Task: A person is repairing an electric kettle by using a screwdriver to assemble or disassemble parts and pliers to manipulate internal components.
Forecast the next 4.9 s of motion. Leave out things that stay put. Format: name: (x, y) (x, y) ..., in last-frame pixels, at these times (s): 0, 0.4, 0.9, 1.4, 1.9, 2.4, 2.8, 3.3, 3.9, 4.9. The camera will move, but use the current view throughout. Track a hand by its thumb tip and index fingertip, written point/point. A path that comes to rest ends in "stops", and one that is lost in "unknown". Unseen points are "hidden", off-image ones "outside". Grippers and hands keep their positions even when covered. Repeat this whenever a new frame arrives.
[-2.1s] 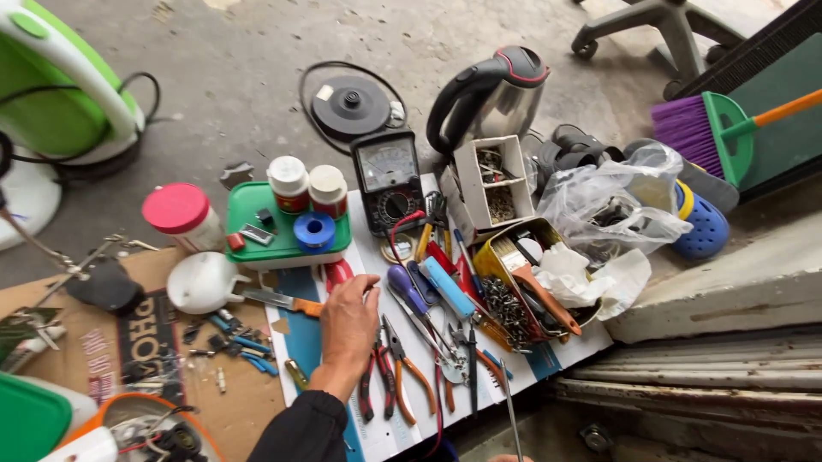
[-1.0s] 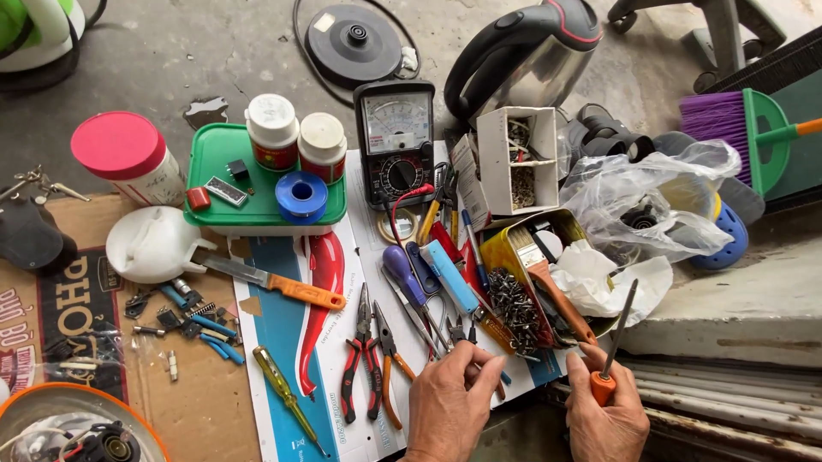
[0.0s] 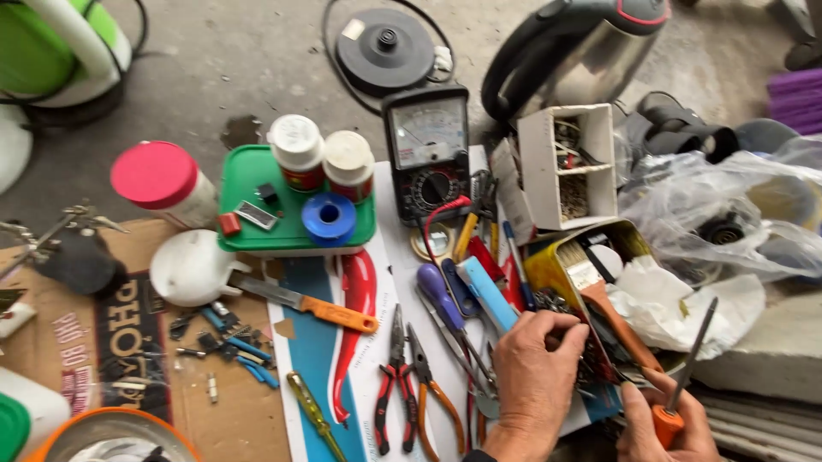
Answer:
orange-handled screwdriver: (672, 407) (684, 413) (672, 413) (664, 411) (659, 404) (646, 399) stops
left hand: (581, 329)/(579, 329) (546, 330)/(545, 323) (524, 349)/(532, 330) (540, 366)/(534, 332) (534, 366)/(534, 353) (557, 348)/(562, 335) (572, 338)/(574, 330) (576, 340)/(579, 318) (574, 343)/(579, 321) (569, 337)/(572, 334)
right hand: (629, 385)/(650, 372) (635, 386)/(658, 376) (623, 385)/(640, 375) (619, 383)/(631, 376) (618, 381)/(632, 369) (606, 373)/(618, 367) (608, 377)/(617, 366) stops

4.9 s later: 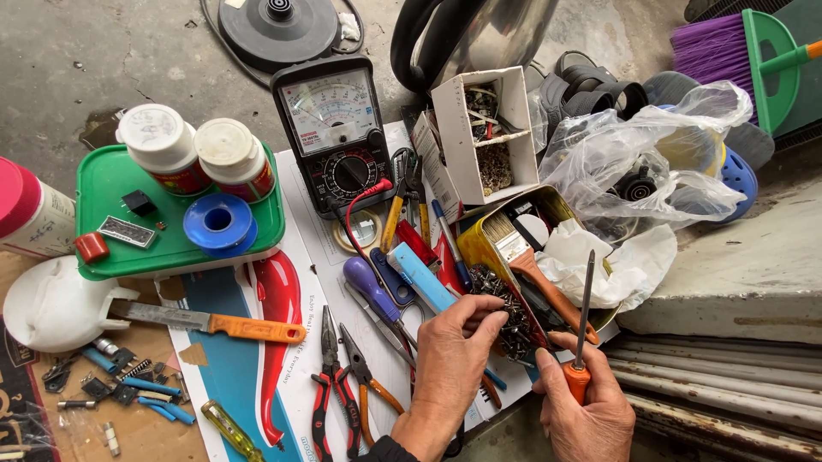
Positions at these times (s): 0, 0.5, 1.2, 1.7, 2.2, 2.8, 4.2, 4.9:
orange-handled screwdriver: (578, 363) (576, 360) (580, 360) (588, 355) (577, 365) (533, 382) (487, 378) (494, 386)
left hand: (503, 313)/(507, 309) (506, 314)/(503, 314) (507, 303)/(510, 308) (496, 300)/(497, 306) (482, 339)/(482, 347) (486, 357)/(492, 362) (428, 360)/(434, 366) (441, 373)/(449, 382)
right hand: (541, 351)/(550, 333) (540, 350)/(548, 332) (541, 352)/(550, 335) (548, 344)/(561, 330) (532, 351)/(537, 339) (498, 373)/(503, 348) (448, 379)/(435, 363) (451, 382)/(451, 372)

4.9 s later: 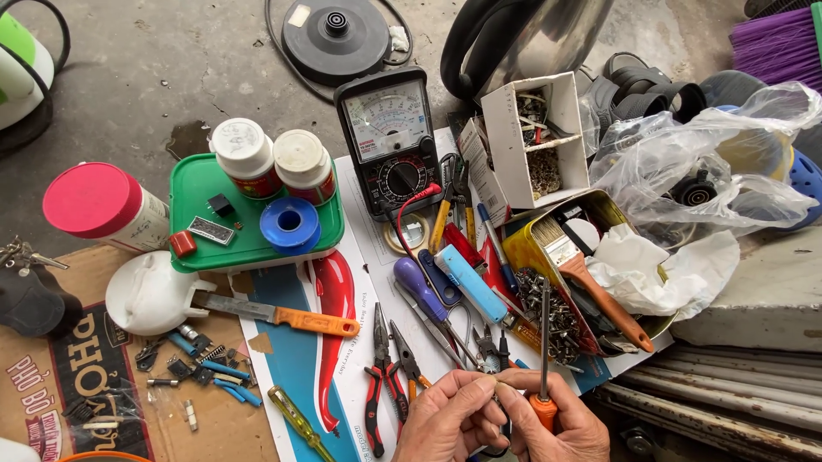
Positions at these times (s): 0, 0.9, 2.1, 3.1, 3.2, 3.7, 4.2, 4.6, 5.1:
orange-handled screwdriver: (543, 393) (591, 396) hidden outside outside outside outside outside outside
left hand: (489, 377)/(496, 386) (490, 388)/(489, 366) outside outside outside outside outside outside outside
right hand: (500, 386)/(499, 376) (553, 375)/(538, 381) outside outside outside outside outside outside outside

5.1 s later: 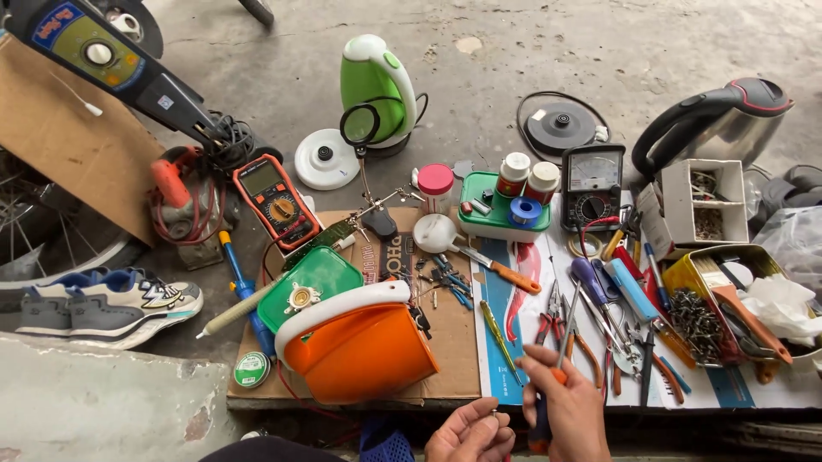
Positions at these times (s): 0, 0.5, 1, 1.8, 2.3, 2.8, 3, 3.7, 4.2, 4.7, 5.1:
orange-handled screwdriver: (559, 370) (551, 328) (645, 344) (491, 312) (515, 265) (539, 277) (541, 282) (547, 300) (487, 376) (466, 385) (471, 364)
orange kettle with white handle: (360, 345) (360, 345) (360, 345) (360, 345) (370, 352) (377, 351) (380, 351) (385, 368) (368, 363) (359, 359) (377, 356)
small metal screw: (495, 412) hidden hidden hidden (465, 261) (485, 273) (488, 280) (489, 300) (456, 341) (430, 372) hidden
left hand: (492, 416)/(495, 404) (371, 401)/(374, 370) (476, 420)/(458, 333) (409, 315)/(459, 242) (372, 328)/(375, 293) (374, 324)/(376, 289) (376, 322)/(380, 289) (394, 372)/(394, 330) (399, 394)/(397, 359) (396, 390)/(391, 350) (398, 377)/(379, 344)
right hand: (522, 358)/(519, 350) (527, 327)/(535, 324) (579, 324)/(563, 329) (419, 309)/(432, 347) (474, 254)/(474, 271) (498, 267)/(493, 288) (498, 273)/(497, 291) (499, 294)/(500, 308) (458, 366)/(451, 379) (440, 369)/(437, 380) (446, 342)/(430, 346)

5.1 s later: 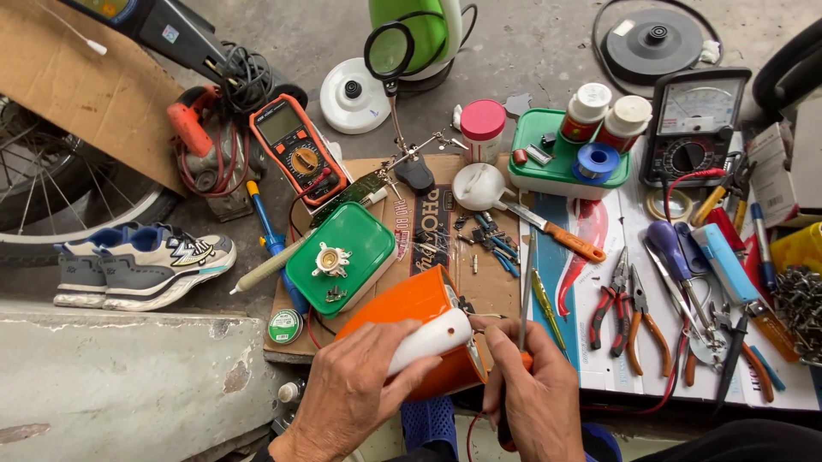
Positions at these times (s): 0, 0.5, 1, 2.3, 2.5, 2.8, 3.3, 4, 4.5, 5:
orange-handled screwdriver: (521, 353) (511, 351) (517, 348) (536, 351) (490, 337) (470, 318) (493, 338) stops
orange kettle with white handle: (411, 336) (414, 341) (412, 340) (386, 344) (381, 343) (392, 342) (413, 341) (417, 339) stops
left hand: (435, 362)/(414, 324) (420, 334)/(397, 301) (415, 327)/(394, 297) (355, 345)/(333, 309) (356, 344)/(335, 308) (383, 335)/(364, 300) (419, 333)/(402, 301) (423, 324)/(403, 300) (429, 340)/(423, 296) (431, 341)/(427, 298)
right hand: (492, 326)/(473, 327) (484, 326)/(465, 335) (493, 322)/(469, 331) (514, 321)/(502, 329) (467, 310)/(450, 319) (451, 299)/(447, 318) (475, 316)/(464, 322) (482, 326)/(464, 318) (478, 334)/(469, 343) (484, 336)/(466, 334)

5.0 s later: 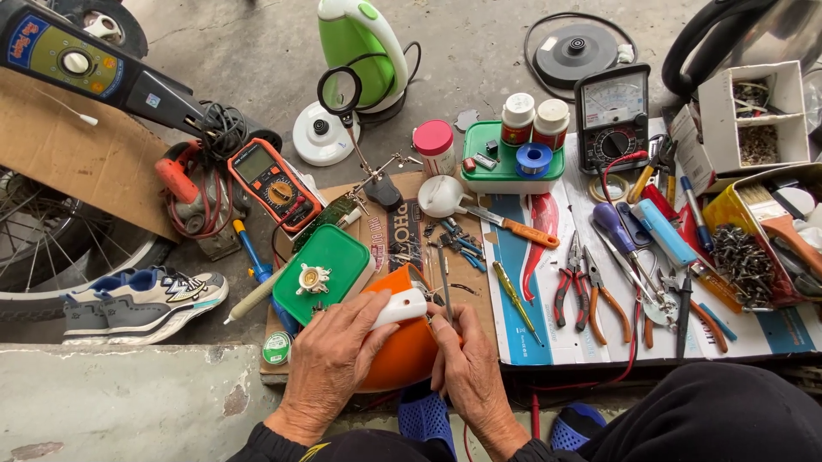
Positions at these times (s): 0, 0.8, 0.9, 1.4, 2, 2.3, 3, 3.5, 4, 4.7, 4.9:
orange-handled screwdriver: (451, 321) (451, 323) (454, 328) (466, 345) (482, 354) (477, 347) (448, 340) (464, 332) (466, 337) (465, 335) (453, 336)
orange kettle with white handle: (389, 334) (385, 337) (384, 337) (354, 337) (360, 337) (358, 333) (342, 335) (344, 343) (338, 347) stops
left hand: (392, 329)/(384, 292) (394, 347)/(389, 309) (397, 354)/(392, 318) (402, 372)/(392, 343) (408, 376)/(396, 347) (401, 366)/(394, 345) (391, 354)/(383, 329) (392, 362)/(384, 331) stops
right hand: (436, 318)/(425, 321) (437, 319)/(426, 329) (439, 323)/(428, 332) (451, 339)/(435, 343) (466, 346)/(468, 358) (460, 338)/(458, 346) (423, 330)/(424, 334) (431, 318)/(431, 330) (432, 334)/(427, 334) (435, 331)/(434, 324) (427, 333)/(427, 319)

